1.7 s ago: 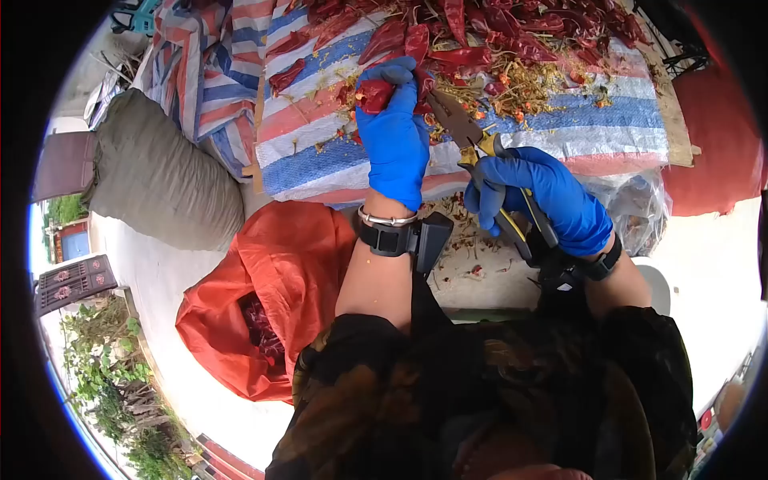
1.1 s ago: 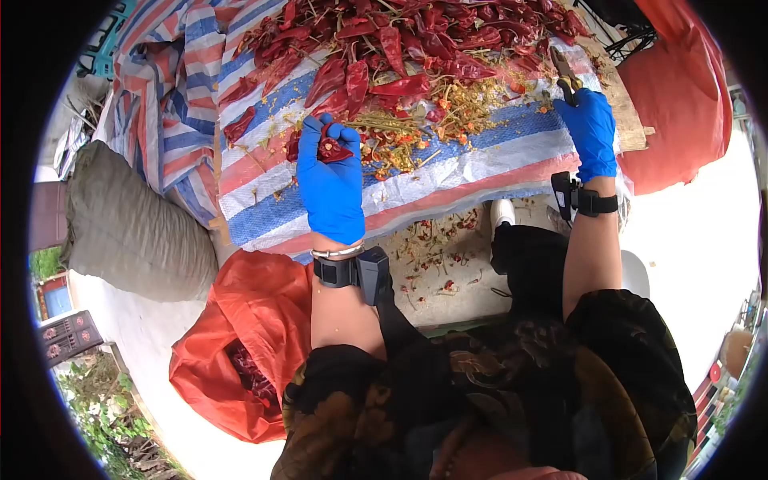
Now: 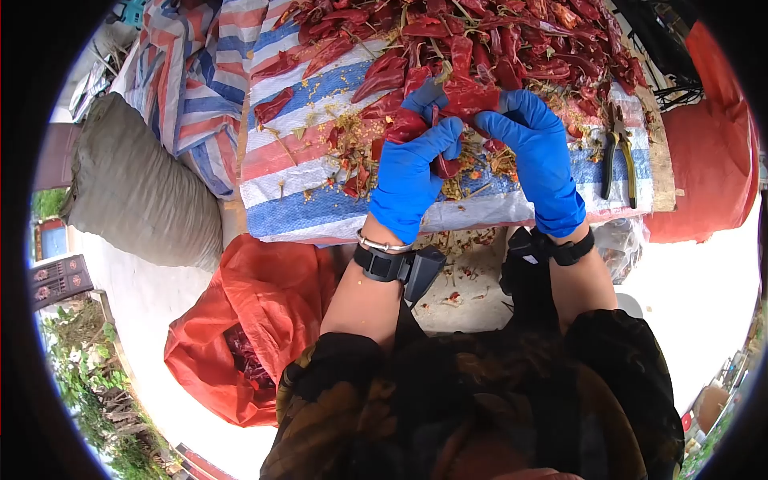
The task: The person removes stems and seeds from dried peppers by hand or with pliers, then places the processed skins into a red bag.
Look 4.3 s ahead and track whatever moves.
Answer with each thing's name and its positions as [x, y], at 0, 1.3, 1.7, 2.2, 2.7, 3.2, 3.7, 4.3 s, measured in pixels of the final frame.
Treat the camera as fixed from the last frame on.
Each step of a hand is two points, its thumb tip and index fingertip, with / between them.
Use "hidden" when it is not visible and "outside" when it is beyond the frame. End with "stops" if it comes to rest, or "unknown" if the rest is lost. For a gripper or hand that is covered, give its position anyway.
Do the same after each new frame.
bunch of dried red peppers: [422, 128] [469, 151] [451, 150] [415, 144] [431, 132] [443, 153] [440, 150] [435, 138]
left hand: [450, 124]/[436, 87] [482, 137]/[479, 123] [437, 118]/[447, 116] [406, 104]/[412, 88] [438, 104]/[444, 110] [442, 114]/[455, 138] [420, 122]/[435, 132] [429, 110]/[445, 108]
right hand: [489, 117]/[494, 103] [507, 102]/[478, 101] [531, 91]/[510, 93] [490, 111]/[485, 89] [484, 116]/[494, 99] [482, 124]/[473, 154] [488, 108]/[490, 155] [488, 115]/[473, 145]

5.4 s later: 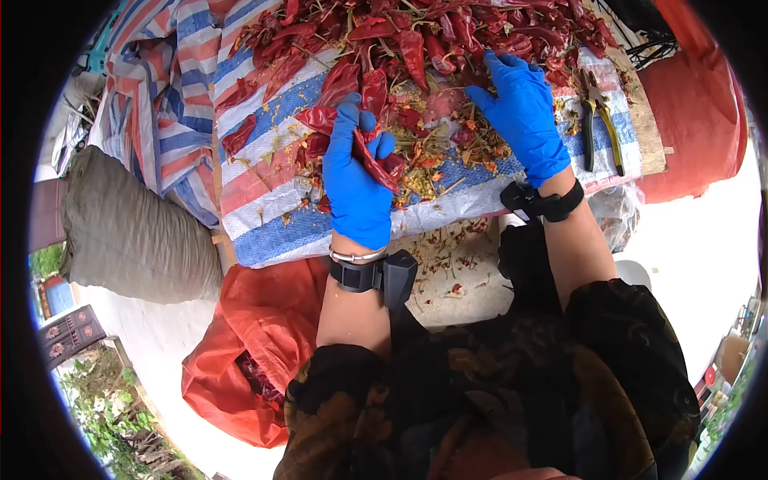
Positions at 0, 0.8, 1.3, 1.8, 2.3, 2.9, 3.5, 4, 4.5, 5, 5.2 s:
bunch of dried red peppers: [358, 142] [384, 140] [392, 166] [392, 143] [361, 147] [357, 138] [383, 140] [383, 144] [380, 161] [304, 171] [308, 172]
left hand: [337, 112]/[355, 107] [377, 118]/[389, 101] [375, 127]/[383, 125] [409, 121]/[411, 115] [359, 121]/[373, 114] [357, 108]/[363, 110] [366, 114]/[378, 103] [384, 114]/[391, 105] [363, 130]/[379, 120] [273, 141]/[276, 135] [275, 141]/[282, 134]
right hand: [476, 78]/[489, 65] [440, 112]/[434, 109] [436, 132]/[441, 159] [423, 133]/[427, 159] [429, 144]/[447, 177] [447, 90]/[442, 65] [448, 92]/[429, 96] [417, 151]/[420, 152] [428, 138]/[428, 168] [439, 116]/[462, 104] [415, 109]/[405, 79]

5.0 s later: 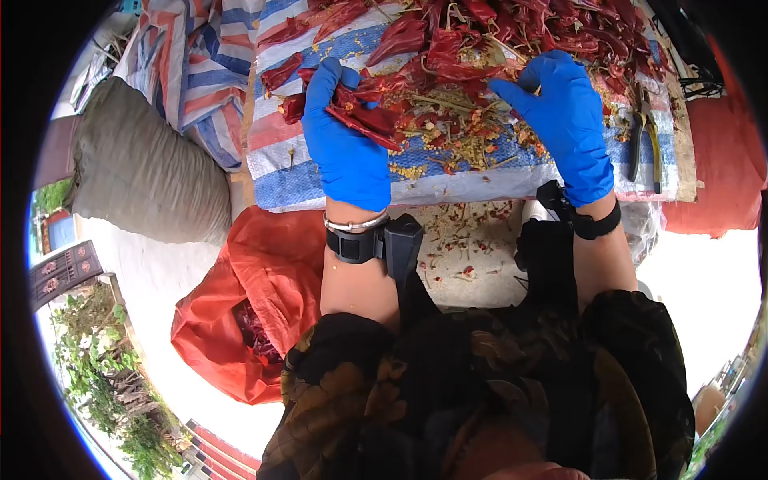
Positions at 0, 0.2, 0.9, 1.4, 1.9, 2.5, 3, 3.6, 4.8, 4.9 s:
bunch of dried red peppers: [358, 112] [362, 113] [409, 90] [469, 105] [448, 112] [319, 118] [357, 92] [385, 110] [423, 96] [430, 100]
left hand: [331, 73]/[334, 69] [333, 74]/[342, 68] [439, 78]/[423, 68] [495, 123]/[478, 88] [483, 99]/[465, 79] [319, 84]/[313, 79] [384, 90]/[342, 84] [382, 79]/[400, 64] [458, 100]/[444, 69] [466, 104]/[452, 72]
right hand: [507, 89]/[530, 84] [482, 77]/[480, 45] [476, 85]/[477, 64] [499, 75]/[490, 104] [538, 61]/[536, 100] [508, 74]/[529, 42] [491, 84]/[493, 58] [441, 123]/[417, 86] [465, 82]/[458, 74] [475, 78]/[464, 72]

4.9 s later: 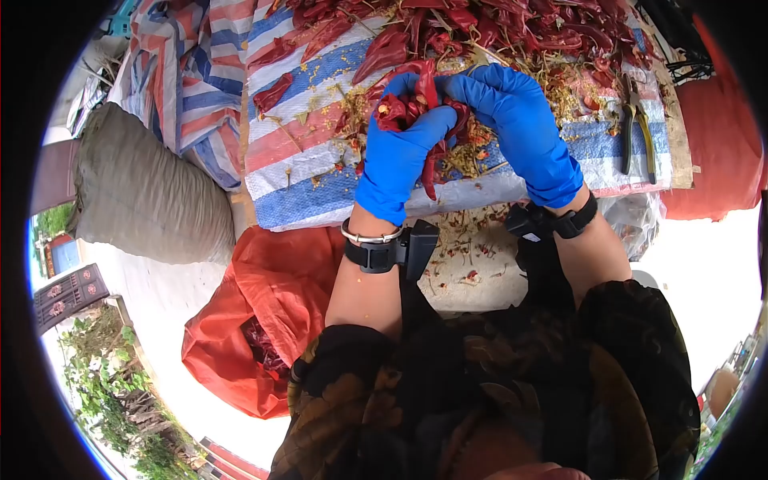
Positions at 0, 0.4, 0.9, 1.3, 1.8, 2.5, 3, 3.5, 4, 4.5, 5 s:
bunch of dried red peppers: [415, 114] [422, 133] [439, 118] [412, 111] [399, 89] [401, 88] [444, 104] [447, 96] [451, 98] [452, 101] [446, 101]
left hand: [450, 115]/[435, 84] [437, 124]/[431, 98] [481, 117]/[451, 86] [459, 103]/[435, 82] [406, 86]/[383, 72] [431, 90]/[400, 61] [471, 113]/[445, 79] [479, 103]/[458, 74] [473, 99]/[464, 76] [497, 109]/[484, 79] [487, 96]/[471, 83]
right hand: [457, 88]/[446, 84] [476, 84]/[452, 93] [482, 83]/[469, 81] [496, 49]/[472, 60] [476, 73]/[481, 37] [470, 75]/[463, 51] [484, 72]/[466, 68] [500, 64]/[466, 55] [503, 56]/[475, 47] [497, 63]/[478, 63] [519, 43]/[498, 51]

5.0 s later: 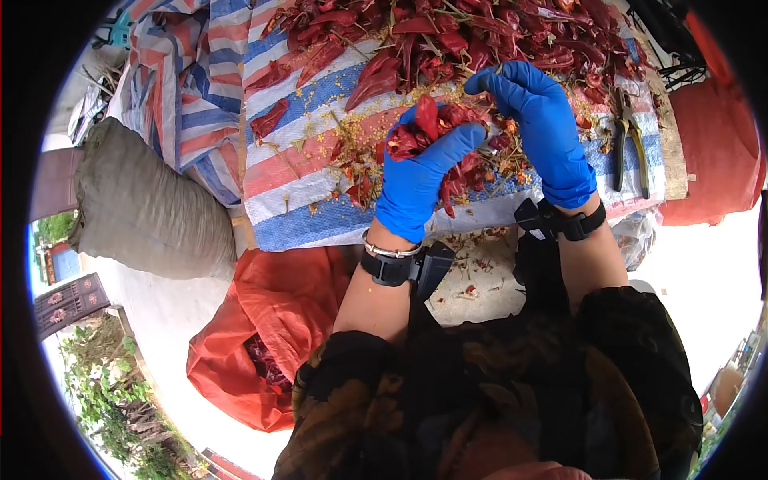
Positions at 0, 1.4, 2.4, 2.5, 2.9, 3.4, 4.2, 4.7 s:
yellow and black pliers: [628, 136] [628, 136] [630, 141] [629, 141] [634, 138] [662, 185] [485, 297] [496, 297]
bunch of dried red peppers: [434, 136] [443, 119] [409, 142] [407, 143] [415, 155] [377, 203] stops
left hand: [474, 131]/[459, 116] [475, 132]/[454, 102] [415, 110]/[391, 89] [414, 113]/[389, 91] [428, 129]/[403, 102] [400, 185]/[378, 163] [397, 187]/[376, 168] [402, 202]/[394, 180]
right hand: [508, 70]/[487, 80] [486, 91]/[479, 81] [635, 140]/[642, 132] [636, 142]/[645, 136] [649, 150]/[655, 138] [654, 195]/[623, 176] [519, 300]/[469, 335] [539, 268]/[500, 339]

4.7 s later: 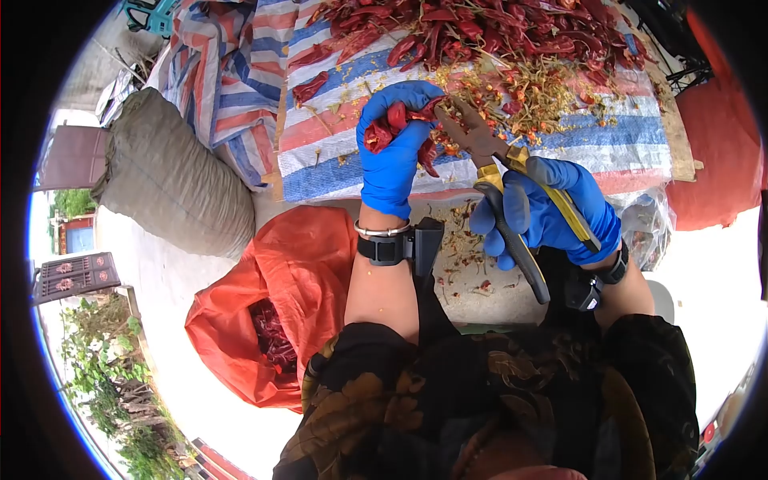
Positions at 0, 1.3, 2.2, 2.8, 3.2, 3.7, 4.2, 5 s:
yellow and black pliers: [508, 184] [529, 173] [637, 127] [638, 138] stops
bunch of dried red peppers: [400, 125] [356, 127] [362, 146] [237, 384] [260, 366] [272, 333] [271, 348] [272, 330]
left hand: [425, 126]/[419, 102] [359, 108]/[348, 94] [333, 128]/[342, 107] [222, 379]/[220, 370] [254, 362]/[255, 355] [239, 340]/[247, 320] [245, 357]/[252, 337] [248, 338]/[251, 327]
right hand: [543, 155]/[516, 219] [551, 149]/[551, 214] [621, 126]/[633, 122] [685, 280]/[687, 253] [665, 365]/[672, 341] [615, 393]/[629, 369] unknown

